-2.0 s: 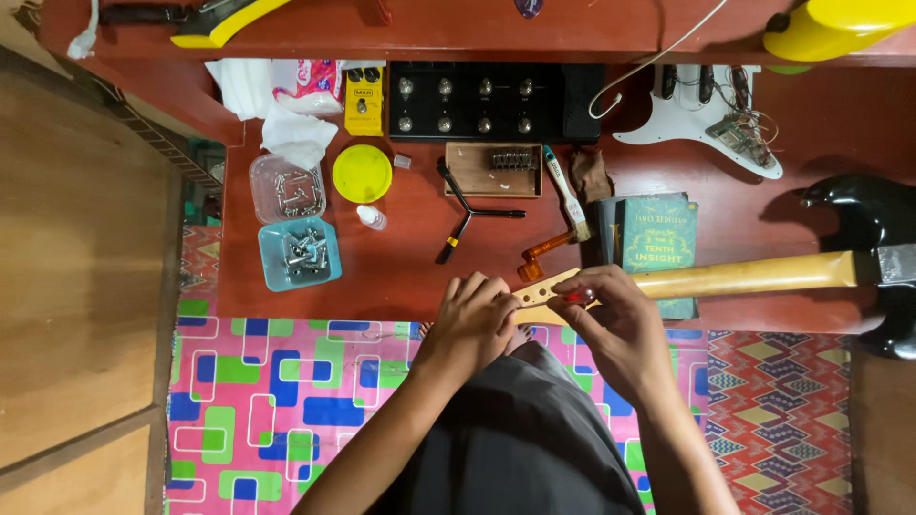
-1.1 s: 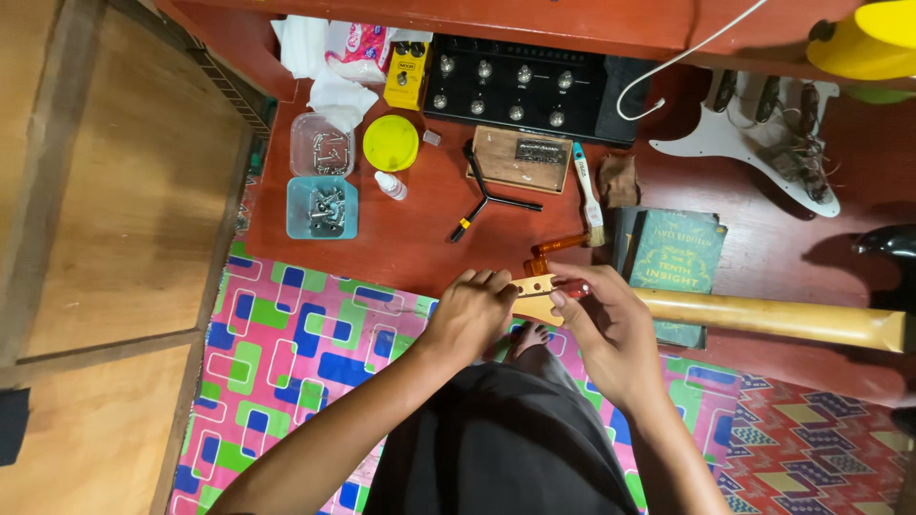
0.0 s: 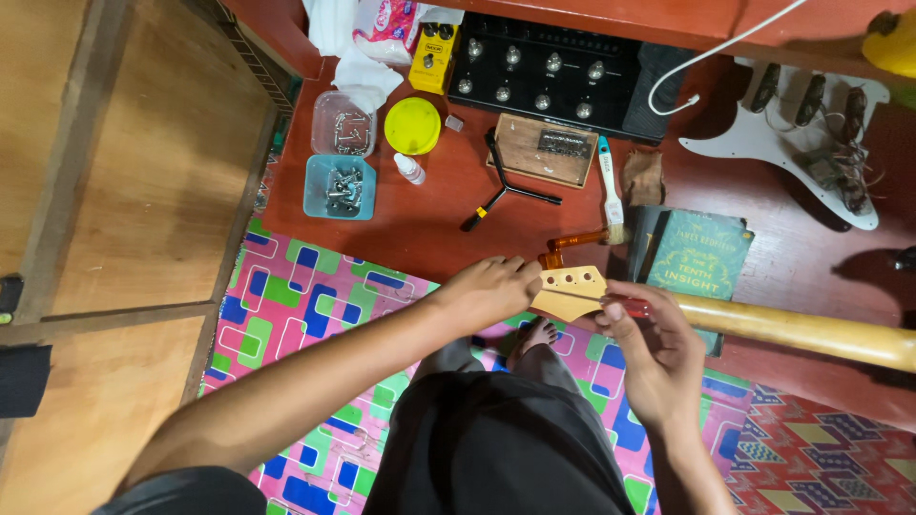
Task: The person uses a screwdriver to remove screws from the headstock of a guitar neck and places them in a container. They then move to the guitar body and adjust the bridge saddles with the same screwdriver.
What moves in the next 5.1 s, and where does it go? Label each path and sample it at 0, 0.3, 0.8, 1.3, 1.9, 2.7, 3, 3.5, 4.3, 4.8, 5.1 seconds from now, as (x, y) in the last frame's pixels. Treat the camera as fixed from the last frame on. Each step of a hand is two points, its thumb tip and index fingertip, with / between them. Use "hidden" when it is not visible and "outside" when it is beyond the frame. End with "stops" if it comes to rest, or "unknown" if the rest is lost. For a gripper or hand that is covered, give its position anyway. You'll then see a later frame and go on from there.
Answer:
red-handled screwdriver: (613, 303) (640, 304) (613, 304) (588, 279) (439, 238) (408, 239) (411, 246) (406, 251) (591, 359) (543, 294) (532, 280)
black electric guitar with maple neck: (816, 335) (825, 335) (816, 333) (782, 338) (782, 338) (782, 338) (782, 338) (782, 338) (782, 338) (864, 342) (828, 331)
left hand: (511, 286)/(521, 287) (513, 278)/(523, 277) (505, 277)/(512, 282) (397, 234)/(399, 231) (339, 174)/(340, 182) (346, 181)/(344, 187) (349, 181)/(347, 185) (347, 183)/(347, 186) (503, 264)/(511, 237) (511, 267)/(515, 260) (505, 254)/(507, 249)
right hand: (611, 308)/(608, 287) (646, 312)/(644, 290) (615, 310)/(613, 291) (591, 268)/(578, 251) (425, 234)/(433, 223) (392, 239)/(406, 221) (395, 244)/(410, 226) (388, 250)/(406, 232) (597, 337)/(562, 343) (518, 302)/(522, 290) (493, 294)/(528, 304)

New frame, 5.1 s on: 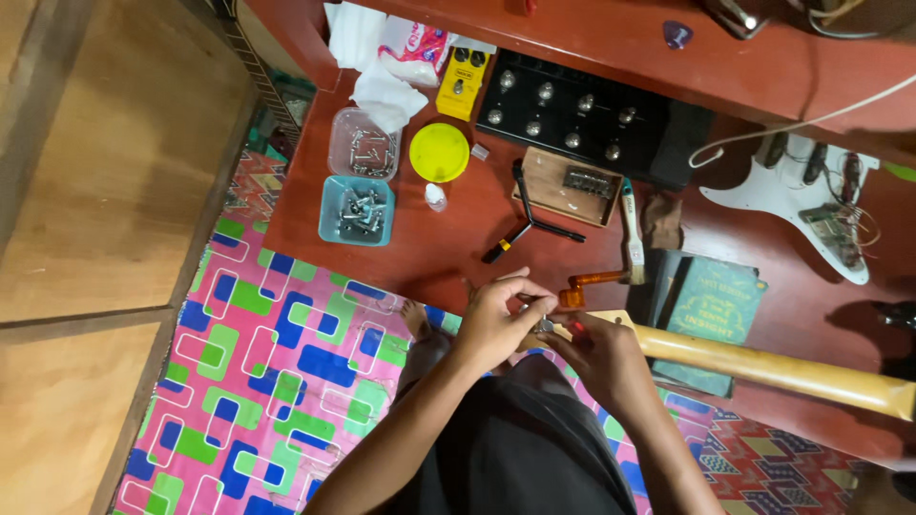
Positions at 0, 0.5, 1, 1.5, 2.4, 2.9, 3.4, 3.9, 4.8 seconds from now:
red-handled screwdriver: (575, 328) (402, 266) (420, 305) (477, 351) (620, 367) (626, 364) (602, 352) (593, 347) (577, 337)
black electric guitar with maple neck: (844, 386) (700, 345) (700, 345) (700, 345) (849, 389) (853, 392) (857, 386) (878, 402) (878, 402)
chrome tuning peg: (544, 323) (347, 200) hidden hidden hidden hidden hidden hidden hidden
left hand: (551, 301)/(551, 296) (347, 204)/(351, 205) (354, 204)/(357, 201) (366, 193)/(364, 198) (534, 340)/(540, 311) (538, 337)/(538, 320) (538, 335)/(537, 317) (602, 360)/(616, 351) (626, 362)/(609, 335)
right hand: (534, 340)/(569, 352) (388, 273)/(372, 246) (403, 296)/(409, 285) (471, 325)/(460, 322) (615, 341)/(589, 367) (623, 339)/(595, 365) (590, 331)/(579, 356) (575, 338)/(576, 332) (556, 348)/(567, 335)

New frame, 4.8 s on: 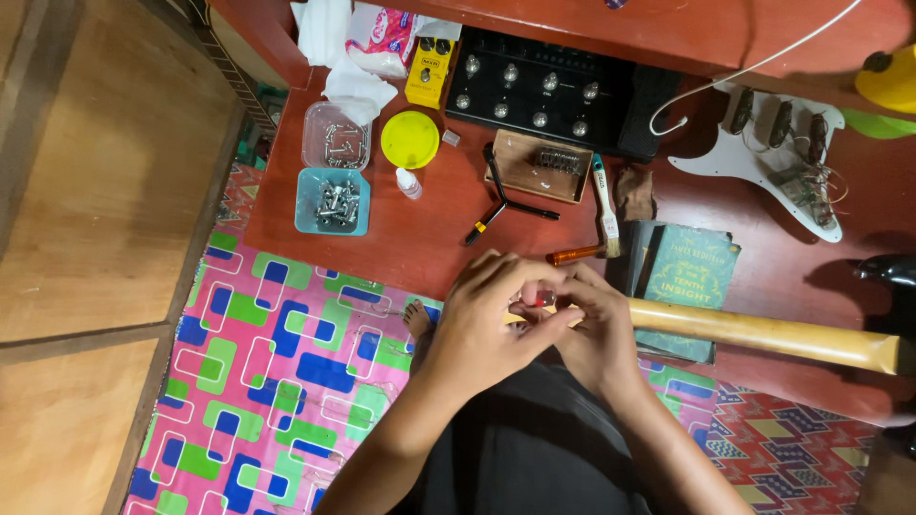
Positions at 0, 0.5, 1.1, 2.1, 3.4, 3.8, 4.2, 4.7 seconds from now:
red-handled screwdriver: (541, 299) (541, 282) (538, 278) (545, 279) (547, 288) (561, 284) (570, 322) (578, 358)
black electric guitar with maple neck: (844, 346) (844, 346) (842, 343) (849, 345) (842, 343) (839, 346) (724, 328) (724, 328)
chrome tuning peg: hidden hidden hidden hidden hidden hidden (498, 298) (518, 307)
left hand: (579, 310)/(559, 284) (507, 278)/(515, 264) (513, 308)/(507, 308) (515, 306)/(508, 313) (511, 313)/(503, 314) (511, 308)/(504, 311) (401, 255)/(404, 253) (332, 204)/(331, 206)
right hand: (522, 311)/(530, 297) (535, 293)/(546, 250) (543, 277)/(542, 228) (540, 283)/(532, 264) (546, 299)/(535, 276) (554, 290)/(558, 264) (509, 308)/(502, 290) (498, 293)/(510, 297)

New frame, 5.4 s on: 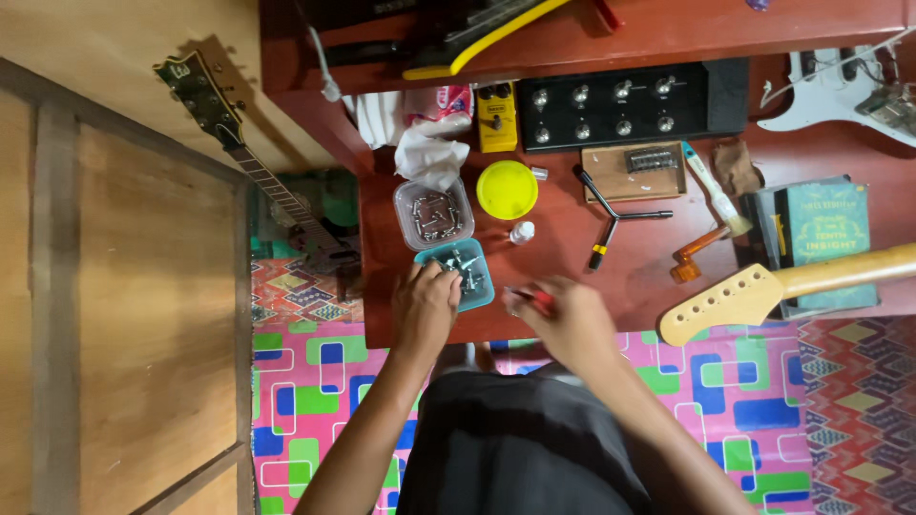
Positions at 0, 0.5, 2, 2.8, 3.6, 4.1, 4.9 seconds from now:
red-handled screwdriver: (537, 298) (560, 300) outside outside outside outside outside
black electric guitar with maple neck: (859, 267) (859, 267) outside outside outside outside outside
blue plastic parts container: (457, 275) (448, 273) hidden hidden outside hidden hidden
left hand: (459, 281)/(457, 280) (462, 298)/(462, 293) outside outside outside outside outside
right hand: (512, 300)/(526, 298) (482, 271)/(483, 270) outside outside outside outside outside

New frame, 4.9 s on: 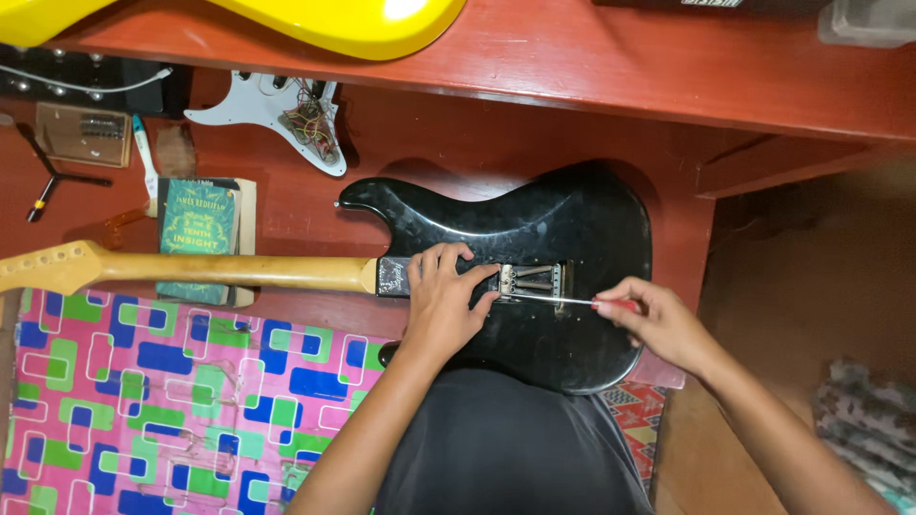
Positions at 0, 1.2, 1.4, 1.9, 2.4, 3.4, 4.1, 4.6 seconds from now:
red-handled screwdriver: (593, 302) (612, 305) (611, 309) (605, 314) (606, 314) (599, 283) (602, 267) (605, 276)
left hand: (493, 296)/(494, 271) (597, 302)/(598, 306) (597, 303)/(599, 308) (585, 313)/(593, 312) (592, 316)/(592, 314) (584, 289)/(591, 289) (591, 275)/(595, 271) (594, 280)/(593, 283)
right hand: (601, 309)/(598, 301) (630, 301)/(621, 306) (621, 319)/(620, 303) (611, 305)/(612, 290) (603, 317)/(606, 297) (610, 278)/(607, 270) (622, 253)/(611, 262) (613, 279)/(621, 258)

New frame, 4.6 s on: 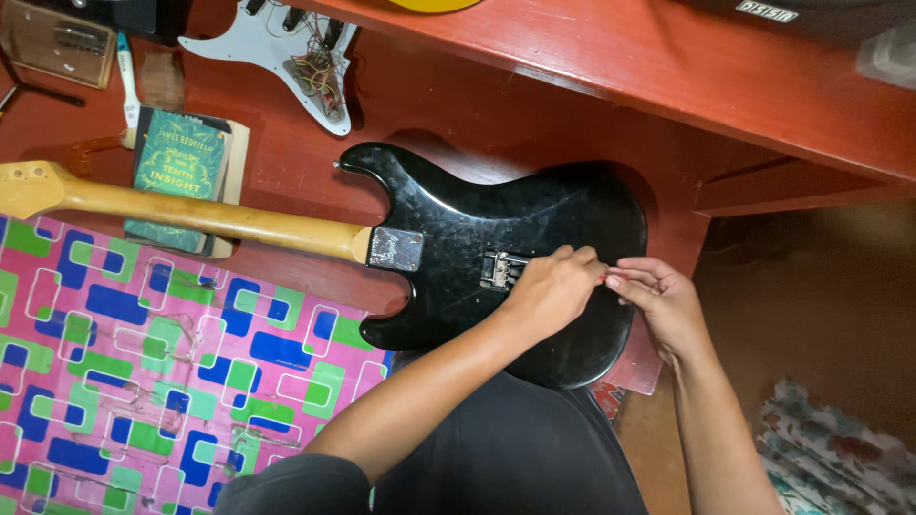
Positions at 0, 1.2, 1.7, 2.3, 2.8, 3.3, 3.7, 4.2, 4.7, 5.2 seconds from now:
red-handled screwdriver: (603, 278) (601, 277) (601, 279) (596, 302) (597, 304) (596, 306) (595, 306) (601, 287) stops
left hand: (592, 279)/(591, 282) (594, 272)/(587, 278) (593, 284)/(588, 288) (583, 304)/(588, 304) (581, 306)/(584, 310) (585, 306)/(582, 310) (582, 304)/(576, 309) (586, 288)/(592, 286) (580, 287)/(592, 281) (580, 286)/(593, 278)
right hand: (609, 282)/(618, 261) (616, 264)/(619, 256) (608, 284)/(613, 267) (607, 301)/(603, 293) (605, 301)/(600, 295) (604, 305)/(606, 292) (613, 305)/(611, 295) (617, 288)/(613, 280) (614, 284)/(610, 277) (612, 282)/(607, 275)

